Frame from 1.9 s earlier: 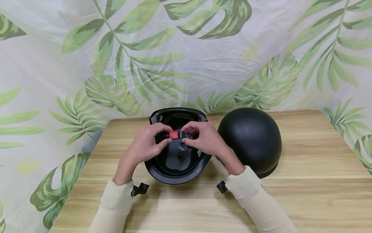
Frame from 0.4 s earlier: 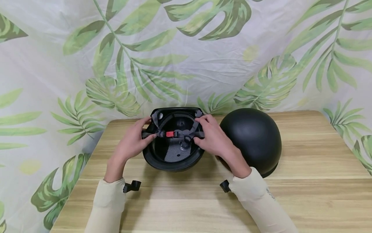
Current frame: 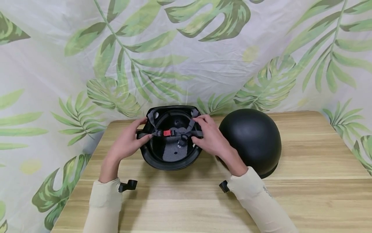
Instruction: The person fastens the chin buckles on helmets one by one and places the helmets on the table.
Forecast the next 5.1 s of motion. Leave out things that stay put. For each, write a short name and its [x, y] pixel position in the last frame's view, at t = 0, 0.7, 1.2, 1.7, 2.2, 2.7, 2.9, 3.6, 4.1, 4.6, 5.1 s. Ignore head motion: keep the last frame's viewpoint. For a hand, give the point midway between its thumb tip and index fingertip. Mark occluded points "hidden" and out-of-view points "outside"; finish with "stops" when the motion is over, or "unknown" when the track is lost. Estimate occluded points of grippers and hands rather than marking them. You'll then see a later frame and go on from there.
left hand: [144, 126] [141, 133] [140, 133] [138, 131] [135, 130] [131, 128] [130, 128] [131, 129] [132, 130] [135, 127] [137, 127]
right hand: [186, 128] [188, 135] [189, 133] [188, 136] [188, 137] [184, 142] [185, 144] [186, 149] [188, 147] [187, 149] [186, 152]

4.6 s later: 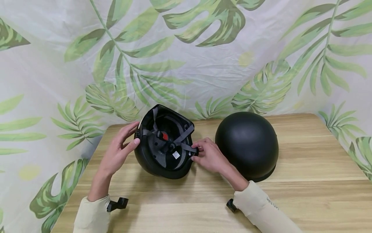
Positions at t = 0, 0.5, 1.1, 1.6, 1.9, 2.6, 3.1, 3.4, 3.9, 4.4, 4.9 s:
right hand: [186, 152] [184, 155] [184, 156] [183, 156] [178, 147] [149, 133] [147, 133] [151, 130] [166, 124] [173, 124] [176, 125]

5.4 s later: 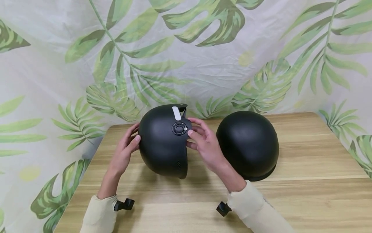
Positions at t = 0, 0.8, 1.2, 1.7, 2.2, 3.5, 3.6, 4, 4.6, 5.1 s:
black helmet with red buckle: [164, 140] [166, 141] [165, 143] [167, 144] [169, 147] [175, 151] stops
left hand: [134, 128] [135, 130] [135, 129] [138, 131] [142, 132] [150, 137] [149, 137] [150, 138] [146, 139] [146, 139]
right hand: [181, 125] [187, 128] [187, 131] [190, 134] [185, 135] [186, 140] [186, 140] [185, 141] [182, 139] [182, 140]

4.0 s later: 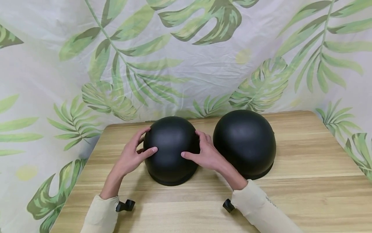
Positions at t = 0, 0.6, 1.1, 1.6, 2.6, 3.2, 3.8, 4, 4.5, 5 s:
left hand: [147, 138] [143, 138] [143, 138] [143, 138] [152, 128] [200, 117] [209, 122] [210, 124] [211, 127] [216, 131]
right hand: [182, 140] [179, 138] [179, 139] [179, 140] [240, 128] [255, 126] stops

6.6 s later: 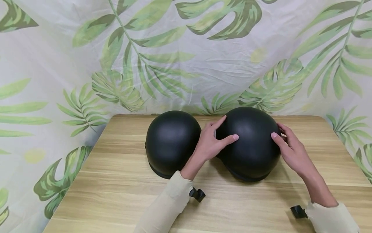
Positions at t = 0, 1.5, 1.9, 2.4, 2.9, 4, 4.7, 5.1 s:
black helmet with grey straps: [248, 144] [248, 138] [245, 137] [246, 136] [244, 137] [249, 138] [254, 135] [240, 139]
left hand: [223, 125] [217, 119] [217, 117] [219, 118] [219, 116] [225, 119] [241, 123] [248, 130]

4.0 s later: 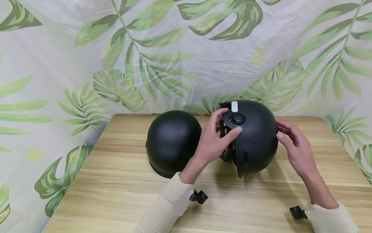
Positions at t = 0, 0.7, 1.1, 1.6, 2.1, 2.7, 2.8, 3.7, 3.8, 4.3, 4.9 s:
black helmet with grey straps: [249, 138] [255, 135] [241, 139] [246, 138] [252, 134] [256, 133] [256, 132] [254, 134] [254, 135] [251, 139] [246, 140]
left hand: [226, 118] [242, 123] [248, 130] [232, 123] [220, 124] [218, 125] [218, 125] [217, 124] [216, 125] [215, 131] [220, 130]
right hand: [268, 127] [269, 126] [262, 128] [265, 129] [274, 125] [282, 123] [281, 124] [278, 127] [277, 128] [275, 133] [270, 134]

